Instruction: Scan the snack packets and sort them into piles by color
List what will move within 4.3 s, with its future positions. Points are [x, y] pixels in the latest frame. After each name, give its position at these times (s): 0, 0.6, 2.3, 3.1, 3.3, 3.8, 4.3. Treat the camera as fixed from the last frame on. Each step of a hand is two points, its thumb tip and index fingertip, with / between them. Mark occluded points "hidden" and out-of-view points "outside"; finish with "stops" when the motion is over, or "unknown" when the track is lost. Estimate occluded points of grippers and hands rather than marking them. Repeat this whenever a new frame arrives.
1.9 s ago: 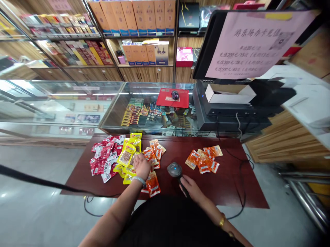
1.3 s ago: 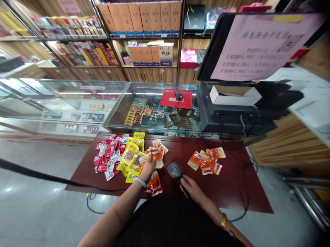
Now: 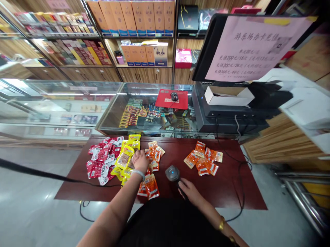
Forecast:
handheld barcode scanner: [174, 176] [179, 173] [181, 173] [177, 175] [177, 174] [179, 173] [180, 172]
orange snack packet: [148, 155] [164, 159] [207, 182] stops
orange snack packet: hidden hidden [172, 155] [193, 160] stops
left hand: [151, 158]/[145, 153] [162, 157]/[158, 155] [175, 153]/[174, 153] [154, 161]/[152, 160] [155, 162]/[153, 160] [154, 170]/[153, 166] [151, 171]/[150, 165]
right hand: [179, 182]/[176, 184] [183, 179]/[182, 184] [186, 179]/[184, 183] [181, 181]/[179, 184] [182, 180]/[181, 184] [183, 178]/[182, 183] [184, 178]/[184, 183]

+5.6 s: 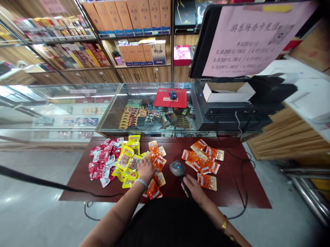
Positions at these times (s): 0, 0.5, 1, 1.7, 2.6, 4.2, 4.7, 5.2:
handheld barcode scanner: [179, 172] [179, 172] [179, 174] [178, 173] [178, 175] [181, 176] [188, 170] [193, 174]
orange snack packet: [158, 163] [162, 159] [173, 158] [192, 157] [192, 157] hidden hidden hidden
orange snack packet: hidden hidden hidden [157, 161] [169, 163] [198, 158] hidden hidden
orange snack packet: [161, 152] [161, 152] [161, 152] [161, 152] [161, 152] [161, 152] [178, 161] hidden
left hand: [156, 167]/[150, 162] [159, 161]/[158, 161] unknown
right hand: [183, 177]/[182, 180] [183, 178]/[181, 181] [184, 179]/[182, 182] [183, 178]/[181, 181] [183, 180]/[180, 182] [187, 182]/[184, 184] [193, 176]/[190, 179] [197, 181]/[194, 183]

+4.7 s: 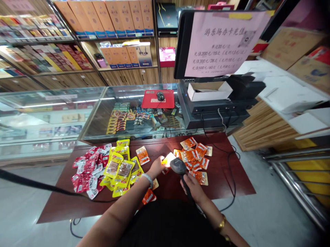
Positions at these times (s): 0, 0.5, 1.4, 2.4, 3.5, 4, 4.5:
handheld barcode scanner: [179, 169] [184, 172] [172, 174] [178, 173] [173, 177] [175, 177] [181, 179]
orange snack packet: [143, 155] [143, 155] [154, 158] [174, 161] hidden hidden hidden
orange snack packet: [154, 184] [154, 184] [154, 184] hidden [156, 168] [167, 166] hidden
right hand: [184, 175]/[182, 178] [188, 179]/[186, 182] [177, 180]/[176, 182] [182, 178]/[181, 182] [178, 183]/[177, 186] [180, 183]/[178, 184] [185, 186]/[182, 188]

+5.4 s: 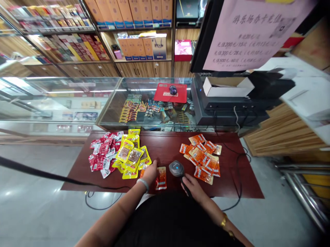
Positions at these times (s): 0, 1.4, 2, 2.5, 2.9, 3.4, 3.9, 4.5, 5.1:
handheld barcode scanner: [178, 172] [182, 169] [182, 172] [169, 173] [167, 174] [176, 170] [185, 169] [190, 171] [163, 171]
orange snack packet: [161, 178] [175, 154] [194, 153] hidden hidden hidden hidden hidden hidden
orange snack packet: [143, 174] hidden hidden [143, 189] [143, 189] [161, 157] [179, 153] [193, 152] hidden
left hand: [158, 171]/[159, 165] [175, 158]/[173, 150] [172, 161]/[174, 154] [145, 180]/[140, 173] [144, 182]/[140, 178] [156, 155]/[155, 156] [177, 150]/[177, 152] [179, 156]/[179, 154] [132, 164]/[123, 158]
right hand: [182, 177]/[181, 180] [187, 176]/[182, 176] [187, 178]/[184, 181] [173, 178]/[173, 182] [171, 179]/[170, 181] [181, 177]/[179, 178] [191, 176]/[187, 178] [193, 177]/[192, 181] [167, 177]/[166, 177]

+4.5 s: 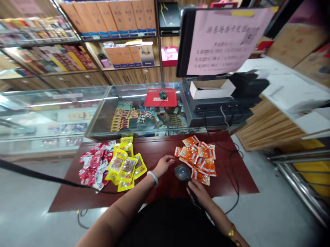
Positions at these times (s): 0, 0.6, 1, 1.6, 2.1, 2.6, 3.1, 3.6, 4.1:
handheld barcode scanner: [184, 175] [157, 179] [153, 179] [163, 170] [170, 159] [170, 159] [165, 163] stops
yellow snack packet: [128, 167] [128, 167] [128, 167] [134, 167] [160, 156] [166, 145] stops
yellow snack packet: [139, 165] [139, 165] [139, 165] [139, 165] [139, 165] [139, 165] [145, 165] [151, 167] [156, 165]
left hand: [173, 160]/[173, 158] [126, 176]/[115, 170] [123, 180]/[117, 175] [134, 171]/[135, 173] [159, 159]/[159, 159] [160, 155]/[158, 153] [149, 174]/[146, 163] [152, 172]/[147, 169] [156, 166]/[155, 167]
right hand: [188, 181]/[187, 185] [161, 185]/[161, 185] [155, 186]/[157, 187] [168, 176]/[168, 178] [174, 163]/[175, 169] [174, 163]/[176, 169] [169, 166]/[169, 171] [172, 169]/[172, 175] [171, 168]/[171, 173]

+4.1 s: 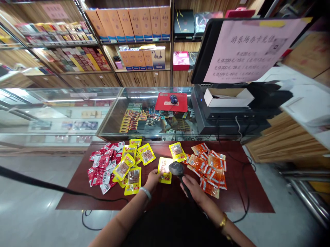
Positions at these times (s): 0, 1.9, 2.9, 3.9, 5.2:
handheld barcode scanner: [178, 172] [179, 172] [173, 176] [183, 174] [162, 183]
yellow snack packet: [165, 170] [182, 159] [182, 159] hidden hidden
yellow snack packet: [146, 154] [172, 153] [184, 147] stops
yellow snack packet: [134, 178] [134, 178] [135, 179] [183, 162] [189, 164]
yellow snack packet: [124, 167] [124, 167] [124, 167] [124, 167] [149, 165]
left hand: [165, 172]/[163, 172] [174, 165]/[174, 158] [137, 184]/[128, 183] [179, 170]/[178, 164] [145, 167]/[142, 172]
right hand: [183, 177]/[182, 182] [184, 177]/[183, 181] [177, 181]/[177, 184] [186, 180]/[185, 184] [166, 188]/[166, 191]

